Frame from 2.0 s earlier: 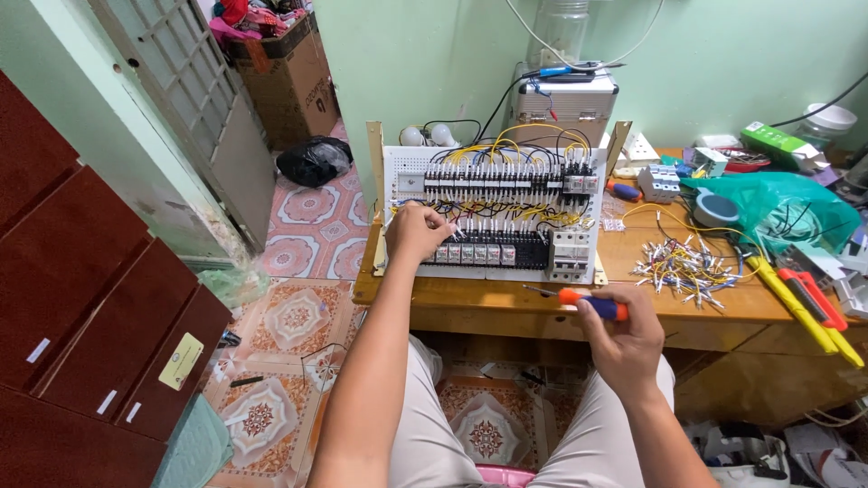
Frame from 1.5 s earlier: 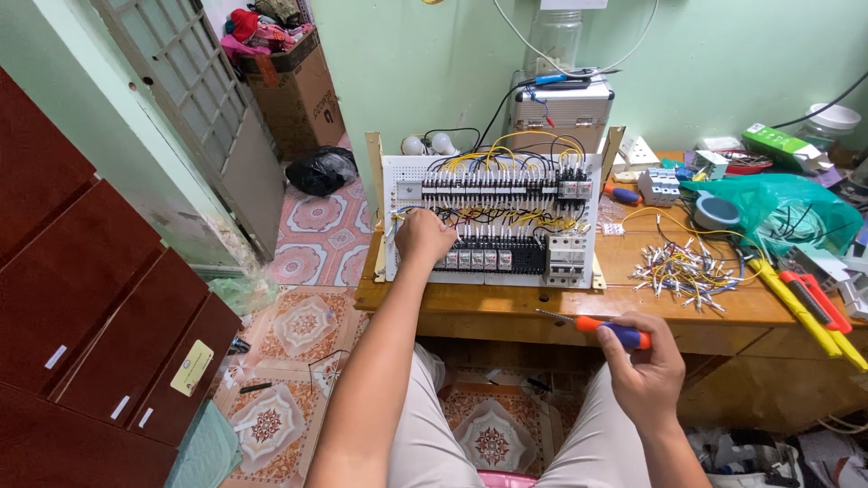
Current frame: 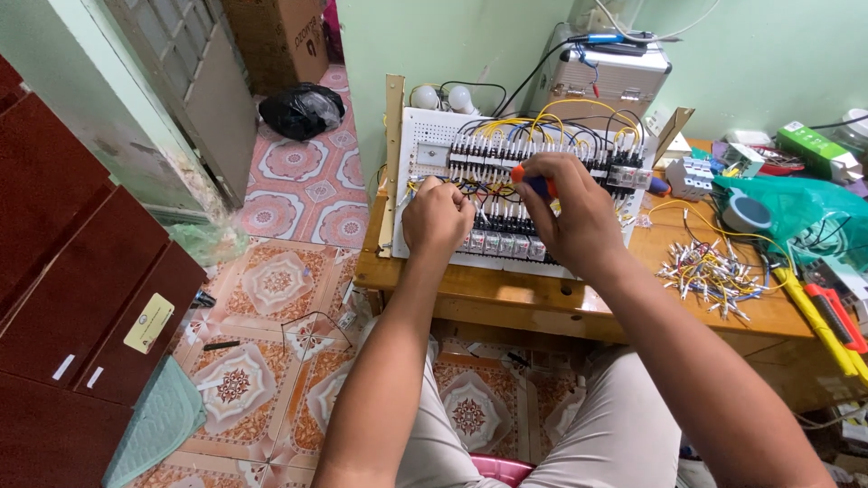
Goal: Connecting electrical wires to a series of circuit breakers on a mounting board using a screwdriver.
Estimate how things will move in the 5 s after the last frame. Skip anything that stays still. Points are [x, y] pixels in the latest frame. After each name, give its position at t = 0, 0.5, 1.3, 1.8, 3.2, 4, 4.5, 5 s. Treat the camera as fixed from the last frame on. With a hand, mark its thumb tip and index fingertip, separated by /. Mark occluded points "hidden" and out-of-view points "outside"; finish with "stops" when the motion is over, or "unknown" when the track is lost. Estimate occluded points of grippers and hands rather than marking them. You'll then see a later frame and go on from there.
left hand: [461, 204]/[462, 208] [488, 188]/[480, 186] [489, 187]/[482, 179] [483, 189]/[478, 191] [496, 184]/[490, 206] [484, 178]/[472, 191] stops
right hand: [521, 183]/[527, 171] [511, 175]/[510, 165] [491, 193]/[477, 180] [492, 164]/[513, 159] [501, 180]/[490, 154] [489, 167]/[501, 161] [515, 180]/[486, 158] [499, 179]/[491, 163]

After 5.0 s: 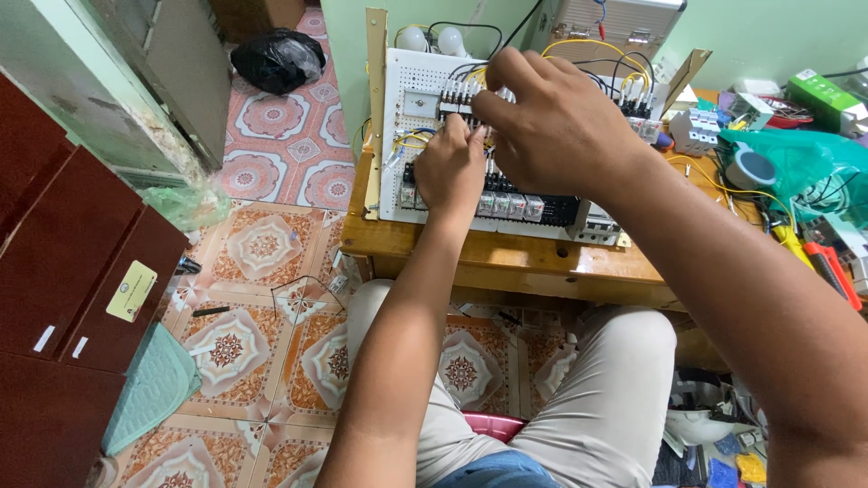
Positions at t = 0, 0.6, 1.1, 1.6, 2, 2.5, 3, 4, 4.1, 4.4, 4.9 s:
orange and blue screwdriver: hidden hidden hidden hidden [498, 132] [501, 127] [507, 132] [512, 132] [512, 131] [519, 124] [525, 123]
left hand: [480, 129]/[466, 143] [481, 126]/[467, 143] [481, 126]/[467, 143] [480, 128]/[465, 141] [483, 126]/[466, 142] [481, 127]/[467, 141] [480, 128]/[467, 143] [480, 128]/[466, 141] [481, 128]/[467, 141] [480, 129]/[464, 140] [489, 130]/[480, 119]
right hand: [498, 129]/[489, 111] [508, 114]/[518, 115] [497, 117]/[509, 114] [509, 129]/[506, 117] [482, 135]/[502, 115] [520, 140]/[504, 120] [518, 135]/[503, 122] [502, 117]/[508, 112] [507, 117]/[508, 112] [518, 116]/[513, 106] [529, 116]/[524, 104]

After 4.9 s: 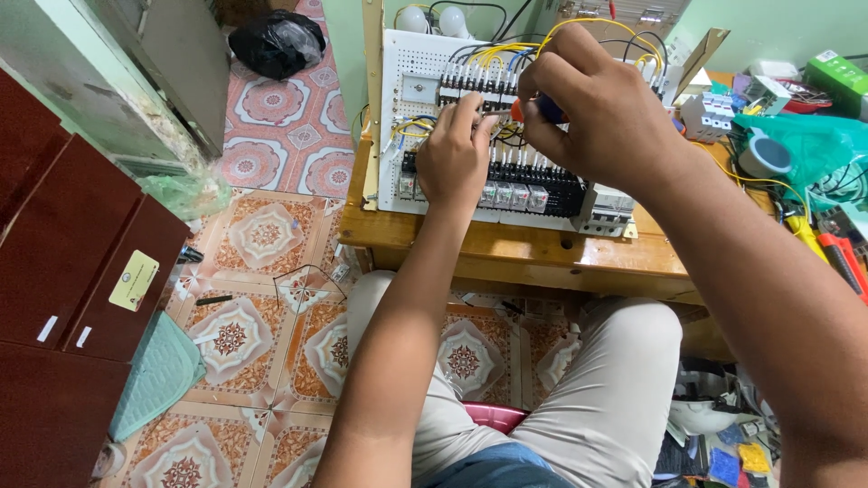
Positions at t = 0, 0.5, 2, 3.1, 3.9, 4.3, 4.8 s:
orange and blue screwdriver: [529, 108] [532, 71] hidden [527, 87] [553, 108] [541, 116] [539, 114]
left hand: [491, 116]/[482, 104] [478, 114]/[476, 114] [484, 115]/[473, 126] [488, 112]/[478, 121] [493, 117]/[488, 109] [489, 116]/[490, 112] [491, 114]/[493, 104]
right hand: [533, 101]/[528, 88] [531, 68]/[529, 54] [516, 68]/[515, 65] [531, 80]/[525, 70] [557, 94]/[567, 91] [541, 113]/[547, 100] [539, 115]/[546, 103]

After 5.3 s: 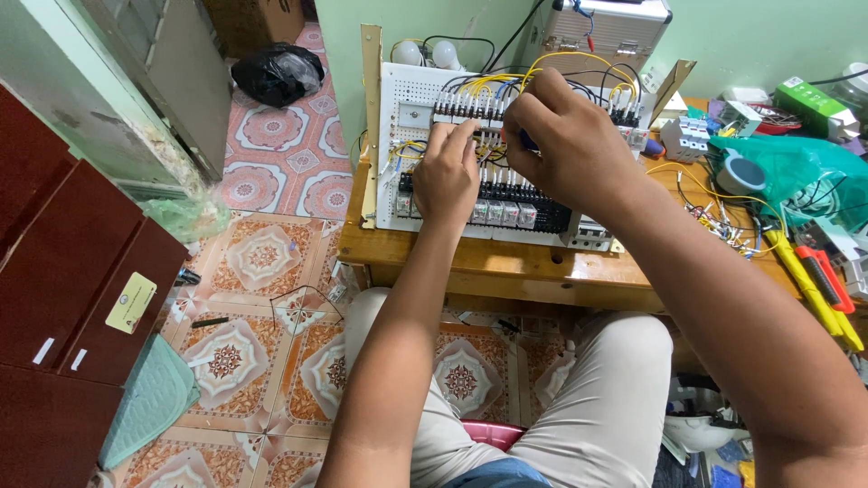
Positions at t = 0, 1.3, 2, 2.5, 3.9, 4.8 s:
orange and blue screwdriver: [515, 137] [498, 134] hidden hidden hidden hidden
left hand: [470, 141]/[477, 124] [467, 144]/[479, 122] [464, 147]/[471, 120] [462, 148]/[466, 142] [474, 145]/[472, 150] [474, 144]/[479, 139]
right hand: [512, 133]/[514, 126] [497, 121]/[496, 120] [477, 132]/[496, 123] [476, 130]/[494, 119] [484, 140]/[488, 115] [473, 145]/[492, 128]

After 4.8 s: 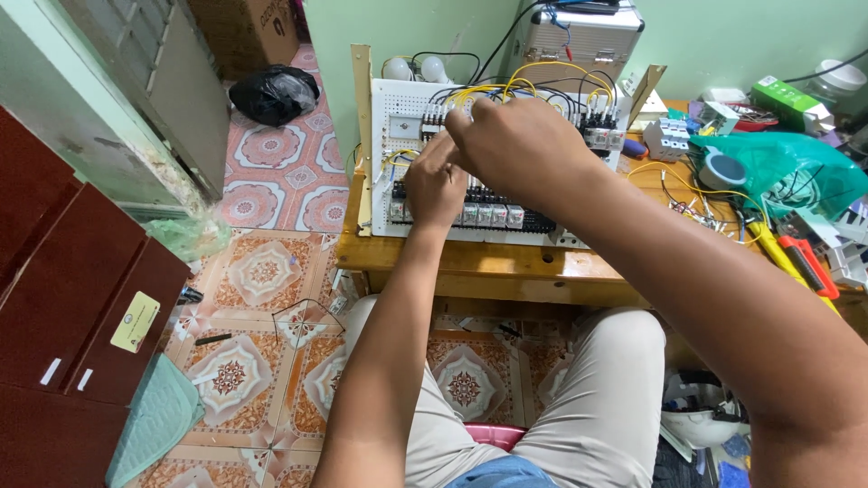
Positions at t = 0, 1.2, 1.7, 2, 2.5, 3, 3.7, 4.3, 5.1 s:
orange and blue screwdriver: hidden hidden hidden hidden hidden [523, 175] [563, 366] [562, 361] [573, 356]
short blue wire: hidden hidden hidden hidden hidden hidden [392, 181] [258, 155] hidden
left hand: [461, 150]/[466, 145] [461, 147]/[467, 157] [472, 146]/[472, 146] [466, 147]/[470, 148] [440, 162]/[431, 122] [437, 152]/[425, 126] [388, 188]/[380, 192] [219, 203]/[223, 185] [707, 193]/[713, 188]
right hand: [458, 149]/[475, 133] [469, 162]/[474, 151] [456, 146]/[494, 148] [468, 162]/[481, 158] [474, 150]/[476, 134] [524, 179]/[543, 173] [585, 342]/[575, 355] [591, 342]/[577, 350] [598, 341]/[584, 346]

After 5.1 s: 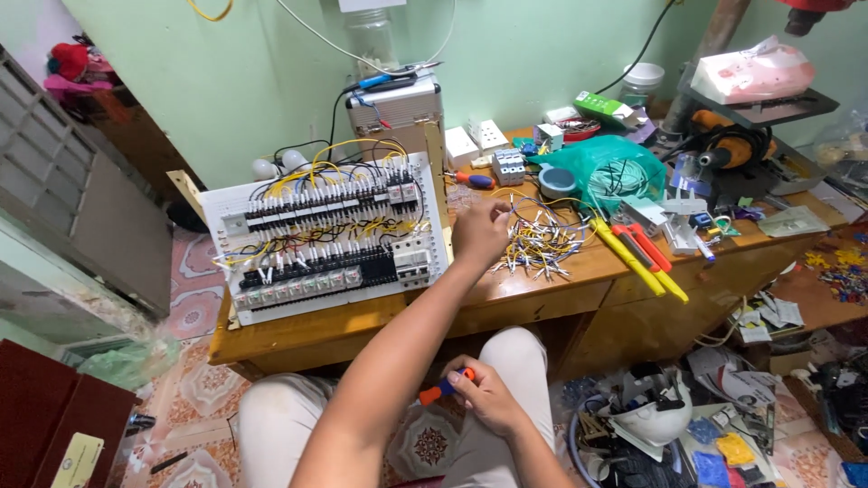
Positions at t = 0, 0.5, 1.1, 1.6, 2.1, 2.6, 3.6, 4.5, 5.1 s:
orange and blue screwdriver: [433, 393] [439, 392] [448, 391] [442, 390] [445, 389] [401, 349] [256, 301] hidden hidden
left hand: [504, 215]/[510, 209] [496, 258]/[489, 241] [284, 271]/[264, 269] [273, 261]/[277, 260] [278, 256]/[284, 256] [281, 260]/[287, 270] [283, 260]/[287, 260] [279, 263]/[283, 275] [283, 261]/[281, 257]
right hand: [450, 373]/[445, 380] [459, 372]/[453, 377] [469, 371]/[460, 375] [464, 373]/[455, 377] [467, 371]/[456, 374] [423, 356]/[422, 334] [260, 324]/[248, 306] [252, 318]/[239, 311] [250, 294]/[239, 285]

